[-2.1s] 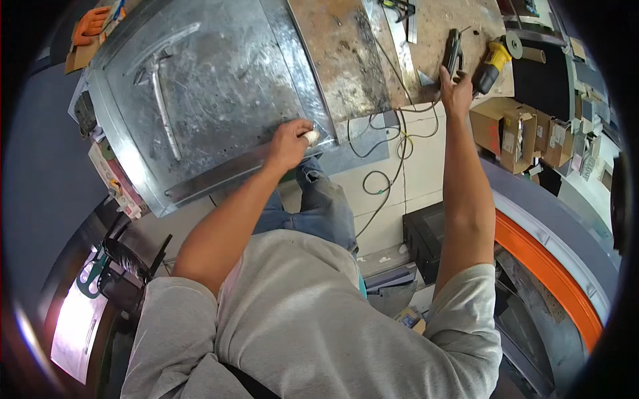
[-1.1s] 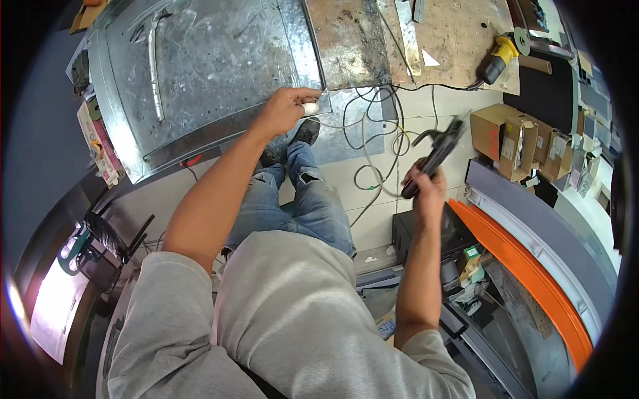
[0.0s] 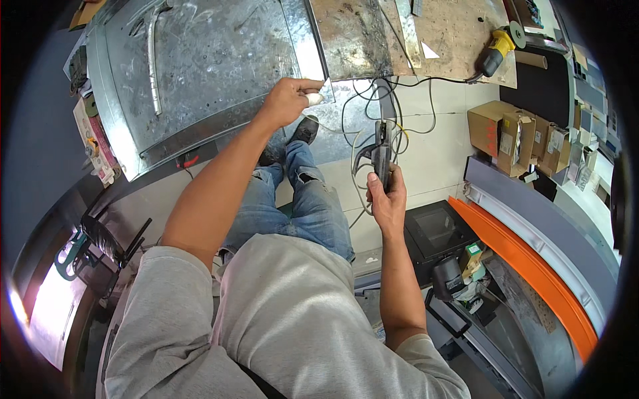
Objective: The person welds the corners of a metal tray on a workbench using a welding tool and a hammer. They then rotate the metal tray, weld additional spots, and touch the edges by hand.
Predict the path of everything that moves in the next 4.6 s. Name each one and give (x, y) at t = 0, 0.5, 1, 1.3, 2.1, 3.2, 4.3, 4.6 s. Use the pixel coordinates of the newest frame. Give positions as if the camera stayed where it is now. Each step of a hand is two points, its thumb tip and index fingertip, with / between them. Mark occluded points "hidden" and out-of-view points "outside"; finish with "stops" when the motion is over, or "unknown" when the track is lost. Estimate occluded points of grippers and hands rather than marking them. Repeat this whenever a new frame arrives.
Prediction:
black welding electrode holder: (381, 160) (374, 157) (366, 158) (366, 159) (364, 159) (361, 158) (353, 156) (352, 156)
right hand: (371, 173)/(376, 167) (366, 170)/(370, 163) (358, 173)/(363, 163) (359, 174)/(362, 165) (356, 175)/(362, 165) (353, 174)/(359, 163) (346, 173)/(352, 162) (345, 173)/(352, 161)

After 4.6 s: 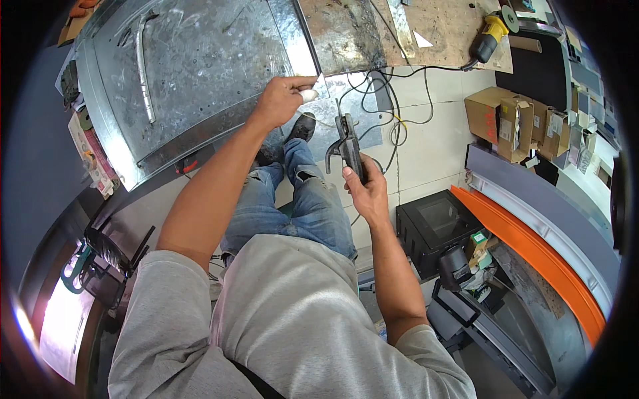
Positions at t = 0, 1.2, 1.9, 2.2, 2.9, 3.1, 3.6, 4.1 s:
black welding electrode holder: (350, 151) (364, 154) (366, 154) (358, 153) (347, 151) stops

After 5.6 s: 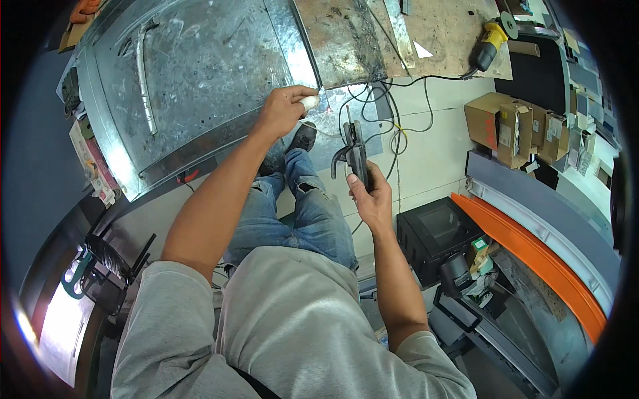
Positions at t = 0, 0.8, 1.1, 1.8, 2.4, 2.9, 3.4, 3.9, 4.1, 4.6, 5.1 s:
black welding electrode holder: (356, 157) (357, 151) (364, 149) (371, 150) (375, 144) (370, 148) (369, 151) (369, 144) (372, 127) (352, 85) (348, 80)
left hand: (314, 102)/(319, 96) (314, 102)/(312, 106) (312, 103)/(305, 108) (311, 100)/(306, 103) (302, 123)/(302, 111) (305, 122)/(301, 112) (301, 123)/(307, 111) (304, 124)/(297, 107) (295, 121)/(295, 110) (311, 110)/(312, 106) (313, 110)/(312, 107)
right hand: (351, 175)/(356, 163) (351, 169)/(356, 157) (356, 167)/(362, 155) (364, 167)/(368, 156) (368, 163)/(372, 151) (362, 167)/(369, 155) (363, 170)/(368, 158) (361, 165)/(366, 153) (363, 154)/(369, 143) (344, 102)/(356, 93) (338, 99)/(353, 85)

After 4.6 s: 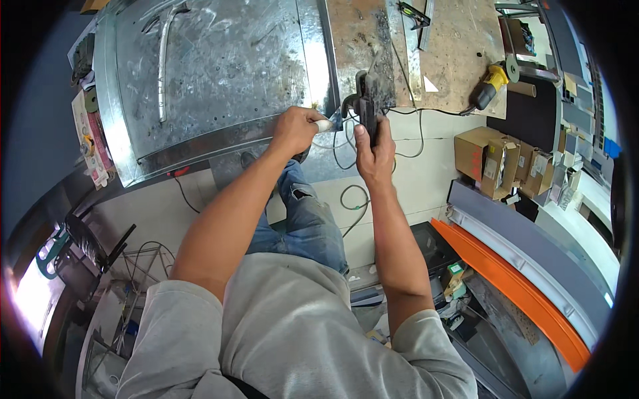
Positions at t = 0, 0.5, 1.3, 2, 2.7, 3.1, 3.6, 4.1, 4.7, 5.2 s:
black welding electrode holder: (366, 110) (363, 105) (366, 98) (360, 104) (388, 106) (415, 164) (397, 179) (383, 186) (361, 182) (362, 185)
steel claw hammer: (162, 60) (162, 60) (162, 60) (162, 60) (162, 60) (162, 60) (164, 60) (223, 89) (308, 138) (305, 145)
left hand: (321, 126)/(322, 122) (323, 126)/(322, 123) (320, 129)/(322, 124) (322, 128)/(319, 126) (326, 128)/(322, 126) (197, 67)/(178, 57) (173, 82)/(161, 81) (207, 141)/(194, 146) (275, 170)/(259, 164) (273, 166)/(258, 159)
right hand: (357, 125)/(368, 118) (352, 121)/(366, 110) (357, 114)/(367, 104) (352, 119)/(363, 107) (374, 120)/(383, 117) (409, 169)/(401, 172) (390, 185)/(386, 189) (375, 195)/(370, 199) (352, 195)/(351, 194) (354, 195)/(352, 194)

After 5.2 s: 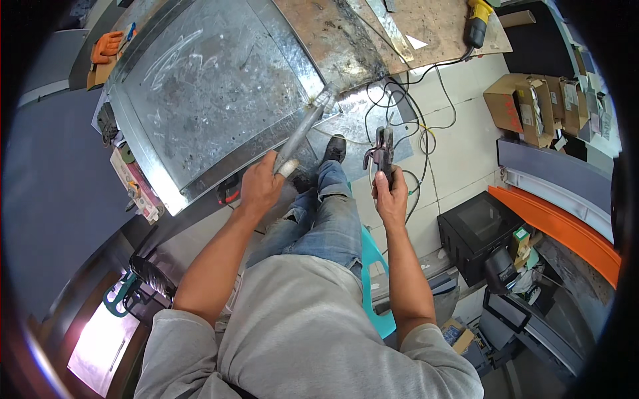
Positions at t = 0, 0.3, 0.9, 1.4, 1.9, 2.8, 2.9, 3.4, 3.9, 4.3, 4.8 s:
black welding electrode holder: (384, 158) (384, 156) (382, 156) (381, 154) (381, 156) (382, 157) (381, 152) (363, 134) (365, 138) (368, 141) (395, 149)
steel claw hammer: (302, 132) (299, 130) (298, 126) (296, 125) (300, 128) (260, 123) (246, 127) (226, 143) (221, 144) (217, 153) (211, 153)
left hand: (290, 162)/(277, 159) (289, 166)/(278, 165) (293, 166)/(277, 169) (291, 164)/(277, 166) (290, 166)/(276, 167) (262, 158)/(257, 170) (253, 158)/(251, 171) (240, 160)/(241, 172) (237, 162)/(236, 173) (240, 185)/(230, 187) (319, 110)/(319, 97)
right hand: (378, 170)/(379, 170) (377, 169)/(378, 169) (377, 170)/(378, 168) (374, 169)/(377, 168) (374, 169)/(376, 169) (376, 168)/(381, 166) (376, 164)/(381, 159) (362, 149)/(368, 143) (361, 152)/(368, 147) (363, 155)/(368, 150) (387, 161)/(388, 159)

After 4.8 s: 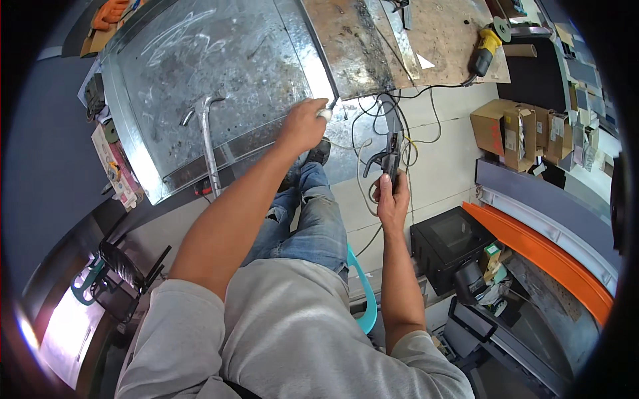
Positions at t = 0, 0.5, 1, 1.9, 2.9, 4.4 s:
black welding electrode holder: (391, 163) (397, 159) (395, 153) (361, 149) (358, 140) (354, 178)
left hand: (324, 114)/(325, 101) (326, 104)/(323, 108) (312, 106)/(312, 105) (358, 199)/(333, 159) (358, 192)/(331, 153) (342, 213)/(334, 184)
right hand: (384, 173)/(383, 171) (393, 168)/(389, 172) (392, 162)/(389, 166) (360, 161)/(361, 160) (356, 152)/(359, 150) (350, 188)/(344, 190)

